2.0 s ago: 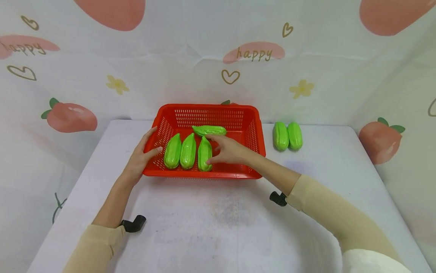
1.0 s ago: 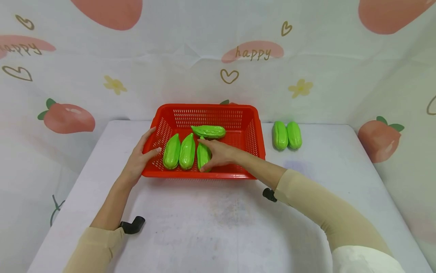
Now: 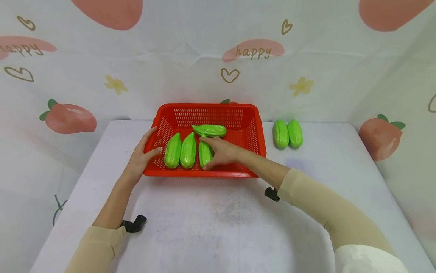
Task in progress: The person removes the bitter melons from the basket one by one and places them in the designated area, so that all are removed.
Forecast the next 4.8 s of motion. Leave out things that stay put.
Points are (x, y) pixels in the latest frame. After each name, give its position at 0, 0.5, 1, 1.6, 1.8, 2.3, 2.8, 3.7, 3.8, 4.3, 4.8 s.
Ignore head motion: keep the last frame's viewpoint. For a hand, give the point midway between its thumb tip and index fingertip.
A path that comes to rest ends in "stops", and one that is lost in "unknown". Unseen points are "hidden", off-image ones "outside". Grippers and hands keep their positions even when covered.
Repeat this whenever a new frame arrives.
green bitter melon: (205, 153) (206, 149) (208, 144) (214, 139) (217, 137) (228, 133) (240, 127) (258, 123) (261, 122) (276, 121) (288, 120)
right hand: (198, 153) (199, 148) (201, 143) (207, 138) (210, 137) (221, 133) (234, 127) (254, 122) (257, 122) (272, 119) (285, 118)

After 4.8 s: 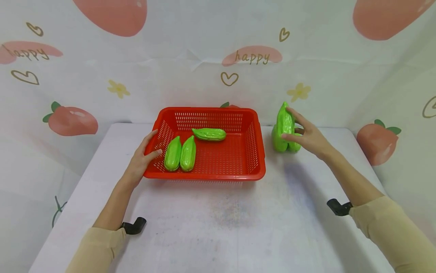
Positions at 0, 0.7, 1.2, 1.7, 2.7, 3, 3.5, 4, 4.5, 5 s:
green bitter melon: (285, 124) (296, 124) (304, 125) (308, 127) (311, 136) (309, 137) stops
right hand: (283, 122) (296, 120) (304, 120) (309, 123) (312, 133) (310, 134) (308, 135) (311, 133) (319, 128) (316, 125)

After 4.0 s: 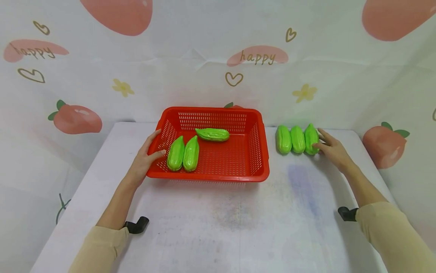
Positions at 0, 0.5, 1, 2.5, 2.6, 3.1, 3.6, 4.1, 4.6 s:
right hand: (316, 135) (325, 130) (321, 127) (283, 127) (280, 127) (264, 124) (253, 125) (243, 124) (233, 127)

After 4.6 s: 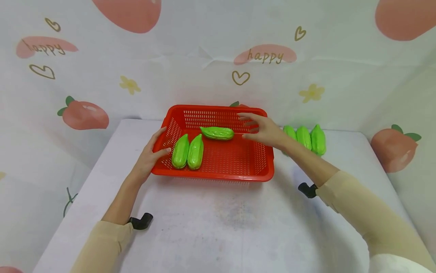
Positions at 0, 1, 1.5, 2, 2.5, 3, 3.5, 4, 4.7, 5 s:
green bitter melon: (217, 133) (217, 133) (217, 133) (216, 133) (214, 134) (215, 134) (217, 128) (223, 121) (235, 119) (242, 122)
right hand: (238, 126) (224, 126) (219, 128) (216, 131) (211, 134) (212, 134) (213, 129) (221, 122) (233, 120) (241, 122)

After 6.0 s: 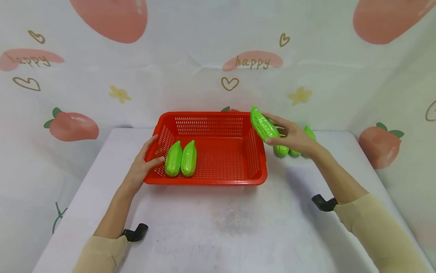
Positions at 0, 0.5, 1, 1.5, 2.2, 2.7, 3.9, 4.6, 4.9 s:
green bitter melon: (264, 126) (274, 133) (286, 141) (297, 152) (292, 164) (293, 171) (292, 172) stops
right hand: (263, 128) (273, 134) (287, 142) (294, 152) (291, 165) (291, 171) (291, 170) (296, 159) (292, 155)

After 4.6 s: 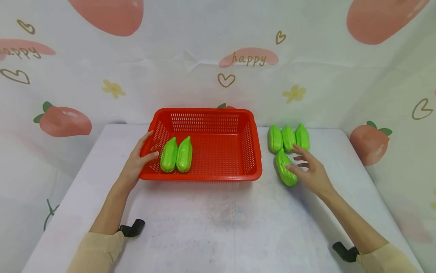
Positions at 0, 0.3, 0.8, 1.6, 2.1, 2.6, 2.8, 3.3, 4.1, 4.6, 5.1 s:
right hand: (290, 156) (286, 152) (275, 147) (261, 141) (246, 141) (233, 143) (227, 143) (215, 146) (199, 147) (190, 147) (187, 143)

